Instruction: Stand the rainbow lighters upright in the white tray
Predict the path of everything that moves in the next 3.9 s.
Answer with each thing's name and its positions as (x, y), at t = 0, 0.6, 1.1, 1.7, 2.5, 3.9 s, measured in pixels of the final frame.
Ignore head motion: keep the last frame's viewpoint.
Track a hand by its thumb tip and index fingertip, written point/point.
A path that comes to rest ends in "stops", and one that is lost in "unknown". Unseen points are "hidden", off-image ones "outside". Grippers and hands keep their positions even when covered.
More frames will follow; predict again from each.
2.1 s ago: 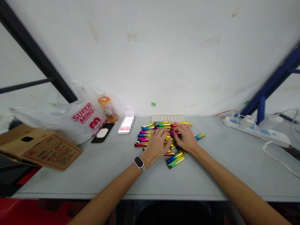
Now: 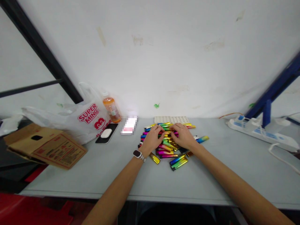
green and gold lighter: (165, 124) (164, 125) (164, 125) (175, 124) (174, 131) (176, 130)
left hand: (164, 133)/(165, 133) (162, 131)/(163, 130) (161, 131)/(161, 129) (166, 130)/(167, 128) (169, 135)/(171, 136) (169, 135)/(171, 135)
right hand: (172, 132)/(169, 130) (167, 127)/(166, 124) (168, 129)/(167, 126) (171, 125)/(171, 123) (172, 127)/(171, 134) (171, 127)/(171, 134)

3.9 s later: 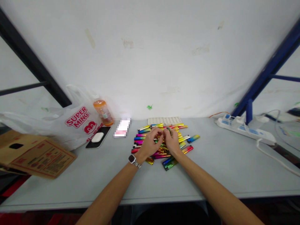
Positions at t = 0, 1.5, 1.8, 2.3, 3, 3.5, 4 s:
green and gold lighter: (168, 131) (181, 113) stops
left hand: (162, 136)/(164, 136) (171, 123)/(172, 124) (173, 121)/(174, 122) (175, 120)/(175, 121) (176, 120)/(175, 121) (170, 120)/(170, 121) (174, 121)/(174, 123)
right hand: (164, 128)/(164, 135) (182, 113)/(181, 111) (181, 113)/(179, 111) (182, 112)/(179, 111) (182, 112)/(178, 109) (183, 117)/(178, 108) (180, 117)/(181, 108)

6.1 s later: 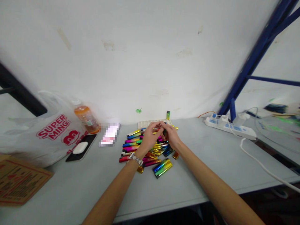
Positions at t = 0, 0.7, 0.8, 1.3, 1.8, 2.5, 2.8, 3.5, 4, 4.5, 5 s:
blue and gold lighter: (165, 131) (167, 132) (167, 132) hidden hidden hidden (166, 131) (172, 115) (169, 116) stops
left hand: (164, 129)/(164, 124) (164, 137)/(167, 131) (164, 137)/(167, 131) (163, 137)/(166, 133) (164, 138)/(167, 132) (164, 139)/(167, 133) (161, 136)/(164, 132) (161, 137)/(162, 138) stops
right hand: (162, 123)/(162, 130) (164, 129)/(163, 135) (164, 129)/(163, 136) (162, 130)/(162, 137) (164, 130)/(163, 137) (163, 130)/(162, 136) (162, 131)/(165, 131) (171, 115)/(173, 113) (170, 115)/(170, 113) (170, 117)/(169, 113) (170, 123)/(170, 112)

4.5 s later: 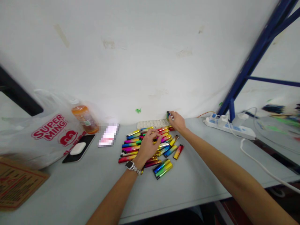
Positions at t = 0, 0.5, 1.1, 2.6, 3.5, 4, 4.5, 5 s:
left hand: (162, 137)/(162, 139) (162, 136)/(162, 139) (153, 133)/(154, 135) (156, 135)/(157, 137) stops
right hand: (170, 117)/(169, 113) (171, 124)/(171, 112) (162, 132)/(159, 131) (159, 131)/(162, 138) (160, 132)/(161, 138) (160, 131)/(160, 137) (161, 132)/(159, 137) (161, 129)/(163, 130)

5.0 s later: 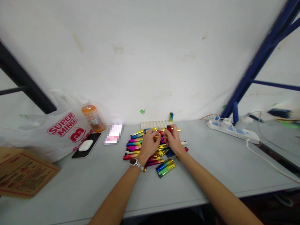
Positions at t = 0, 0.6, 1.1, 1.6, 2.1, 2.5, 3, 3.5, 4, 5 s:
red and gold lighter: (169, 130) (170, 128) (177, 117) (174, 119) stops
left hand: (160, 135)/(161, 138) (160, 134)/(161, 137) (167, 134)/(167, 136) (166, 134)/(166, 136) (165, 133)/(165, 135) (165, 134)/(165, 135) (156, 131)/(158, 129) (156, 134)/(158, 133) (156, 132)/(157, 132) (159, 133)/(160, 135)
right hand: (165, 129)/(166, 130) (168, 131)/(168, 124) (175, 116)/(176, 116) (174, 118)/(173, 117) (174, 117)/(173, 114) (172, 120)/(172, 114) (170, 125)/(172, 115) (167, 135)/(165, 134) (165, 131)/(165, 129) (170, 124)/(169, 136)

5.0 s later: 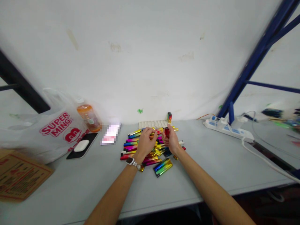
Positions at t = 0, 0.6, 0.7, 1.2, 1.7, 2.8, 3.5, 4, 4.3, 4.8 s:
red and gold lighter: (167, 133) (166, 133) (166, 133) (163, 134) (165, 132) (162, 133) (176, 118) (172, 119) stops
left hand: (156, 132)/(157, 134) (157, 133)/(158, 136) (157, 133)/(158, 136) (157, 134)/(158, 136) (157, 134)/(158, 136) (157, 135)/(158, 136) (166, 136)/(167, 137) (167, 137)/(168, 138) (166, 136)/(167, 137) (159, 133)/(160, 134)
right hand: (167, 124)/(166, 136) (166, 127)/(165, 135) (166, 126)/(165, 135) (161, 127)/(162, 131) (162, 130)/(164, 137) (157, 133)/(162, 133) (176, 117)/(177, 113) (171, 118)/(170, 116) (171, 122)/(173, 114) (164, 131)/(165, 125)

